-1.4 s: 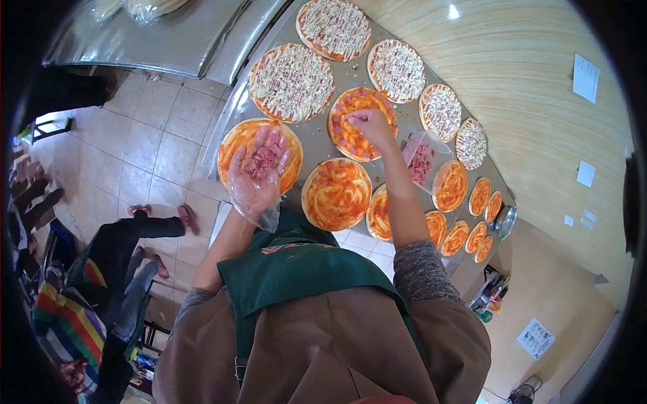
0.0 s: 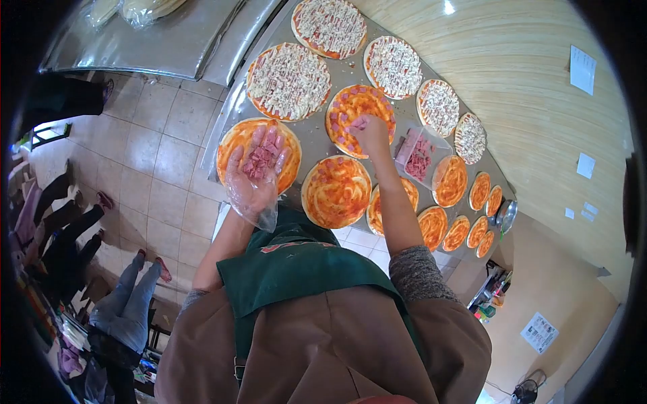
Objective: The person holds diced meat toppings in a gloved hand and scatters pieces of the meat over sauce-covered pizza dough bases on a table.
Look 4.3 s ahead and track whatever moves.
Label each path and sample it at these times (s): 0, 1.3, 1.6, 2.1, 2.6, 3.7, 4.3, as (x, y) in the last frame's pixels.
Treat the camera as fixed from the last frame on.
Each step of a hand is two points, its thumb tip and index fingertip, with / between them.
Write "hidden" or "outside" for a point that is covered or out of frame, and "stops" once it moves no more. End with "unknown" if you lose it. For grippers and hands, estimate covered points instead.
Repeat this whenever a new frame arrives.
handful of diced pink meat: (261, 162) (295, 164) (301, 165) (309, 166) (311, 161) (300, 168) (301, 171)
left hand: (240, 145)/(263, 128) (287, 142)/(311, 132) (293, 143)/(317, 132) (305, 144)/(327, 135) (327, 156)/(324, 140) (306, 152)/(309, 140) (305, 155)/(310, 143)
right hand: (350, 128)/(356, 127) (307, 166)/(307, 148) (324, 157)/(318, 150) (346, 159)/(338, 152) (339, 165)/(337, 155) (368, 151)/(374, 148) (387, 138)/(385, 135)

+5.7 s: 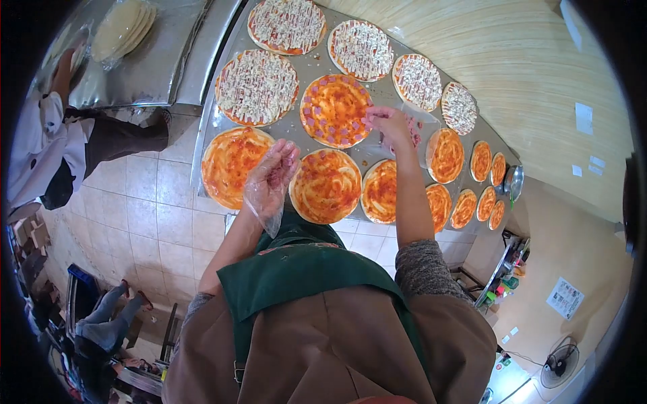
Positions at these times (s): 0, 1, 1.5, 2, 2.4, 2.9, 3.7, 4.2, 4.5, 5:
left hand: (276, 155)/(282, 144) (272, 156)/(280, 144) (273, 154)/(280, 144) (269, 155)/(277, 143) (270, 156)/(278, 144) (267, 156)/(275, 144) (266, 155)/(278, 145) (262, 150)/(283, 138) (268, 144)/(288, 132) (270, 141)/(290, 129)
right hand: (369, 117)/(367, 110) (372, 103)/(371, 99) (367, 99)/(363, 95) (362, 110)/(370, 106) (361, 95)/(370, 92) (364, 100)/(373, 95) (361, 92)/(361, 89) (354, 88)/(357, 88) (299, 147)/(299, 140) (314, 128)/(314, 126)

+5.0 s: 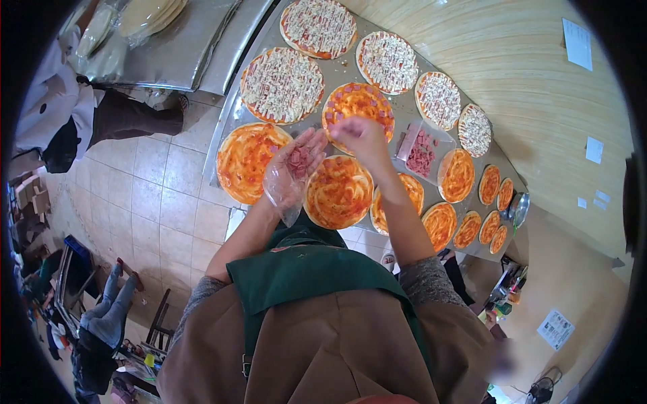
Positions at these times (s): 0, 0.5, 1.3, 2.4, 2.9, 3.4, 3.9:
handful of diced pink meat: (298, 161) (296, 154) (310, 155) (303, 155) (300, 149) (298, 139) (292, 142)
left hand: (292, 140)/(313, 132) (287, 134)/(310, 126) (311, 134)/(322, 126) (308, 140)/(313, 136) (309, 135)/(310, 129) (310, 129)/(310, 125) (302, 134)/(300, 128)
right hand: (336, 134)/(337, 131) (346, 101)/(347, 99) (323, 138)/(322, 132) (317, 143)/(314, 137) (322, 133)/(321, 128) (346, 114)/(343, 111) (360, 98)/(361, 95)

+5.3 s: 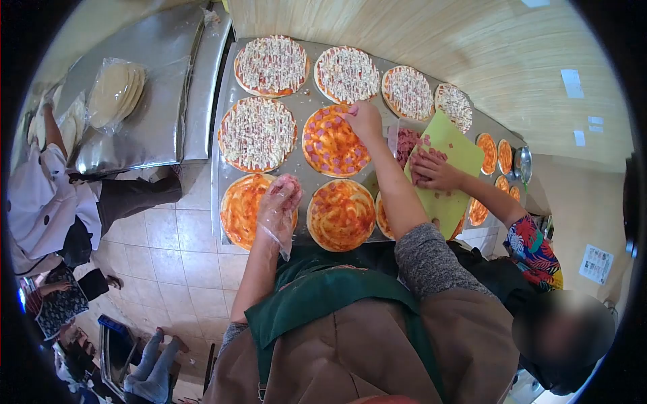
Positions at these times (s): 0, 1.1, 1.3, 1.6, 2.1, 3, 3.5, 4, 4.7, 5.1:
handful of diced pink meat: (285, 195) (290, 197) (292, 193) (292, 192) (288, 194) (295, 194) (300, 198) (294, 197) (300, 200) (299, 200)
left hand: (291, 185)/(288, 178) (294, 184)/(295, 175) (295, 181)/(295, 173) (293, 176)/(294, 172) (290, 179)/(289, 175) (292, 178)/(297, 172) (295, 181)/(305, 174) (277, 179)/(302, 168) (288, 182)/(311, 174) (286, 181)/(308, 174)
right hand: (346, 117)/(351, 115) (331, 144)/(335, 140) (301, 183)/(303, 176) (305, 177)/(305, 173) (333, 138)/(335, 136) (319, 158)/(319, 153) (344, 151)/(344, 151) (324, 168)/(324, 164) (348, 152)/(345, 147) (353, 147)/(354, 144)

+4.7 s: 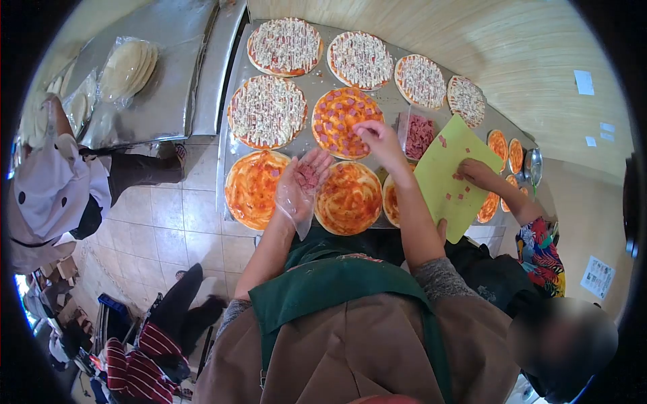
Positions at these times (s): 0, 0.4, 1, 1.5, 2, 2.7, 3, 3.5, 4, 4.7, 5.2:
handful of diced pink meat: (306, 177) (305, 176) (299, 176) (299, 173) (302, 172) (297, 176) (294, 175) (293, 177) (266, 199) (238, 257) (242, 263)
left hand: (295, 157)/(318, 151) (293, 156)/(316, 151) (288, 157)/(310, 150) (285, 155)/(309, 146) (290, 153)/(308, 139) (288, 161)/(304, 150) (284, 161)/(300, 150) (284, 162)/(300, 151) (252, 185)/(267, 168) (219, 250)/(229, 228) (223, 257)/(231, 233)
right hand: (357, 131)/(355, 127) (363, 130)/(364, 127) (366, 117)/(367, 115) (362, 123)/(365, 121) (313, 171)/(317, 166) (355, 119)/(353, 116) (352, 123)/(354, 121) (356, 117)/(358, 114) (384, 129)/(382, 128) (369, 133)/(360, 122) (371, 133)/(358, 120)

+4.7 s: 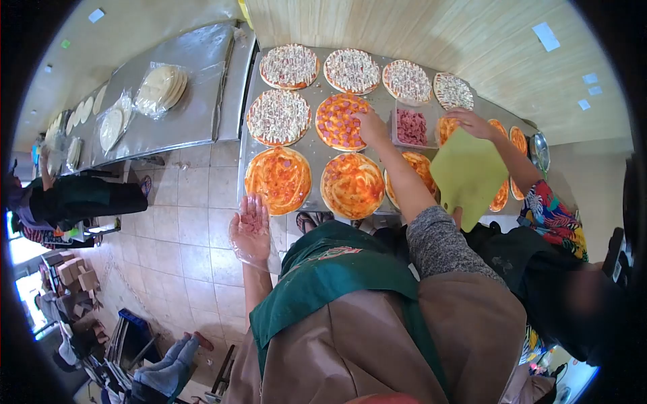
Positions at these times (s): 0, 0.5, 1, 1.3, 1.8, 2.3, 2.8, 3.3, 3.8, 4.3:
handful of diced pink meat: (251, 223) (253, 226) (246, 234) (236, 232) (204, 218) (225, 231) (233, 217) (254, 203) (288, 205) (278, 208)
left hand: (235, 214)/(245, 197) (237, 219)/(246, 200) (228, 230)/(236, 211) (219, 224)/(229, 207) (191, 211)/(201, 194) (210, 226)/(220, 208) (217, 207)/(231, 191) (243, 188)/(262, 178) (281, 187)/(298, 185) (273, 192)/(290, 188)
right hand: (363, 125)/(354, 117) (364, 124)/(351, 115) (340, 133)/(339, 131) (339, 148)/(338, 147) (352, 155)/(353, 155) (353, 149)/(354, 148) (329, 186)/(331, 182) (306, 183)/(309, 181) (296, 195)/(296, 186) (334, 197)/(338, 192)

